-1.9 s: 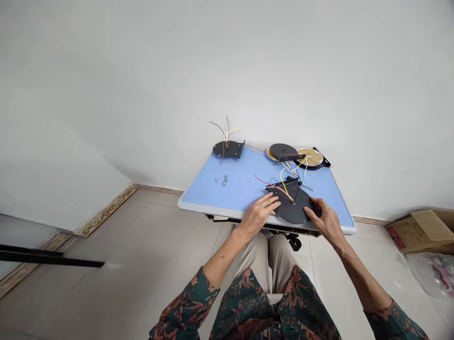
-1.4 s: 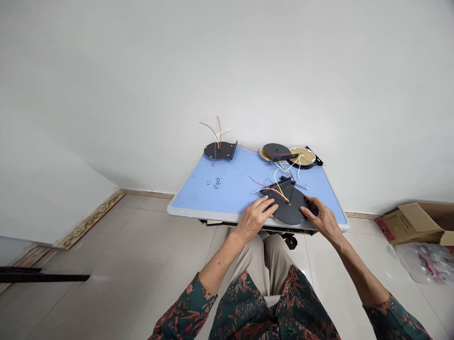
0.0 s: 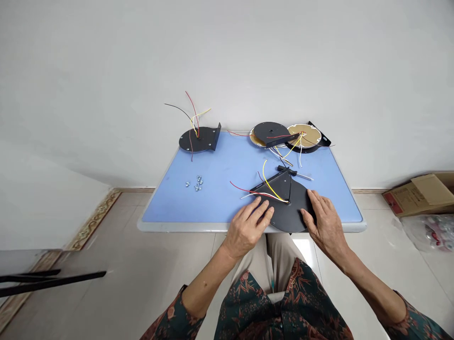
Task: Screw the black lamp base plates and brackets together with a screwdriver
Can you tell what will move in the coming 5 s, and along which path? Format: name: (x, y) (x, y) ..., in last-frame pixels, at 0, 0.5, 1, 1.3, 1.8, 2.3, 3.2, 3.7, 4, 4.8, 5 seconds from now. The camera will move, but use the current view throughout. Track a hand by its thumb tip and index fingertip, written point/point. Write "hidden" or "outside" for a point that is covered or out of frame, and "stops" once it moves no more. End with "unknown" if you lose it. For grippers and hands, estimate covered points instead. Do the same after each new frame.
left hand: (265, 219)/(274, 211) (265, 221)/(276, 210) (267, 224)/(280, 213) (267, 225)/(279, 213) (266, 224)/(278, 213) (265, 225)/(277, 213) (266, 227)/(278, 212) (268, 225)/(278, 211) (274, 237)/(281, 216) (278, 257)/(285, 225) (277, 250)/(285, 226)
right hand: (302, 209)/(305, 188) (302, 211)/(299, 191) (303, 211)/(298, 191) (303, 211)/(297, 190) (302, 212)/(297, 192) (290, 224)/(299, 192) (281, 229)/(289, 199) (280, 229)/(289, 199) (281, 229)/(289, 199) (283, 231)/(289, 201) (284, 231)/(290, 201)

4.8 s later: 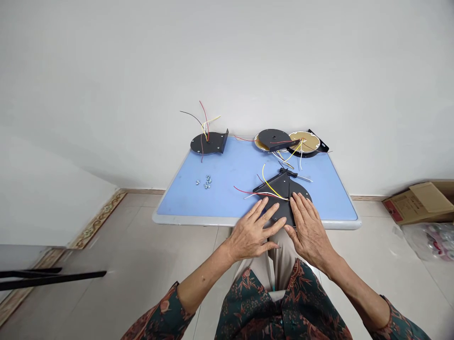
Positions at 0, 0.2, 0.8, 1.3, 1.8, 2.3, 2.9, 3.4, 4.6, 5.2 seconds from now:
black lamp base plate with bracket and wires: (286, 198) (286, 199) (283, 198) (281, 190) (286, 191) (287, 200) stops
small silver screw: hidden hidden hidden (207, 182) (214, 177) (296, 202) (301, 193) (297, 196) stops
left hand: (280, 250)/(286, 221) (279, 244)/(286, 222) (277, 234)/(286, 221) (276, 231)/(288, 221) (274, 232)/(288, 221) (274, 232)/(286, 222) (280, 226)/(284, 220) (281, 224)/(284, 221) stops
right hand: (284, 226)/(290, 198) (285, 226)/(290, 198) (277, 205)/(262, 193) (212, 186)/(209, 184) (215, 177)/(213, 180) (297, 202)/(295, 203) (303, 192)/(300, 194) (302, 195)/(296, 196) stops

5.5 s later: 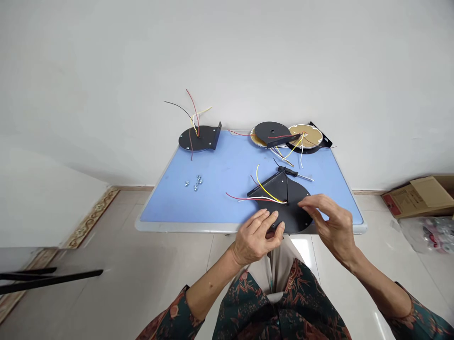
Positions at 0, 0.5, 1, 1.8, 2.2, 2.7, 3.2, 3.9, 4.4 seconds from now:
small silver screw: (299, 205) (276, 223) (274, 223) hidden hidden hidden hidden hidden hidden
left hand: (279, 229)/(282, 228) (279, 238)/(283, 227) (281, 242)/(282, 228) (279, 238)/(286, 226) (279, 238)/(287, 226) (279, 238)/(283, 227) (278, 235)/(281, 227) (272, 231)/(287, 226) (271, 231)/(286, 225)
right hand: (305, 206)/(298, 207) (278, 220)/(274, 223) (278, 220)/(275, 226) (282, 221)/(279, 230) (287, 221)/(283, 231) (285, 225)/(280, 230) (284, 223)/(281, 229) (303, 228)/(297, 227) (268, 285)/(270, 290)

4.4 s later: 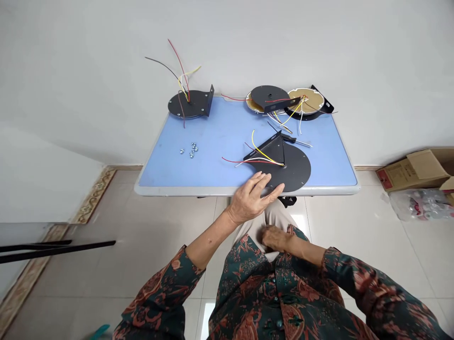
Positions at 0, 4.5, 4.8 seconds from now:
right hand: (265, 244)/(267, 248) (344, 170)/(339, 173) (305, 142)/(299, 145)

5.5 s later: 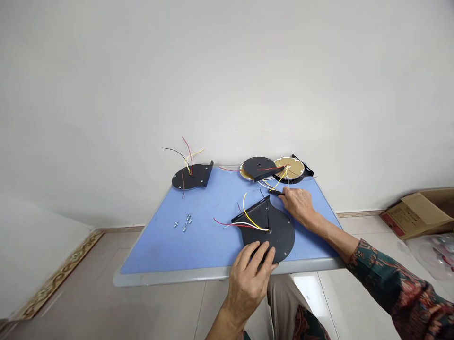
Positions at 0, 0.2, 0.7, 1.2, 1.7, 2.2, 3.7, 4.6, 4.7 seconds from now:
black lamp base plate with bracket and wires: (268, 230) (265, 228) (260, 228) stops
left hand: (272, 261)/(275, 250) (265, 260)/(269, 248) (255, 263)/(257, 249) (264, 259)/(265, 247) stops
right hand: (282, 195)/(285, 195) (281, 193)/(285, 191) (269, 202)/(270, 198) (267, 203)/(271, 203) (266, 203)/(269, 201) (267, 203)/(270, 202) (265, 206)/(268, 202) stops

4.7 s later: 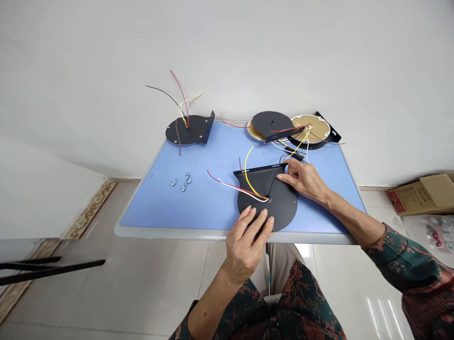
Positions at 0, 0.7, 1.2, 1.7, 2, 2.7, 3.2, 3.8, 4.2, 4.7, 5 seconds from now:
small silver screw: hidden hidden hidden (318, 202) (312, 228) (278, 224) (275, 229) stops
right hand: (278, 175)/(280, 170) (277, 175)/(280, 171) (279, 174)/(282, 170) (316, 203)/(318, 203) (310, 224)/(312, 231) (283, 225)/(277, 225) (280, 229)/(273, 227) (283, 230)/(273, 226) (290, 229)/(274, 226) (281, 230)/(274, 224) (303, 172)/(298, 171)

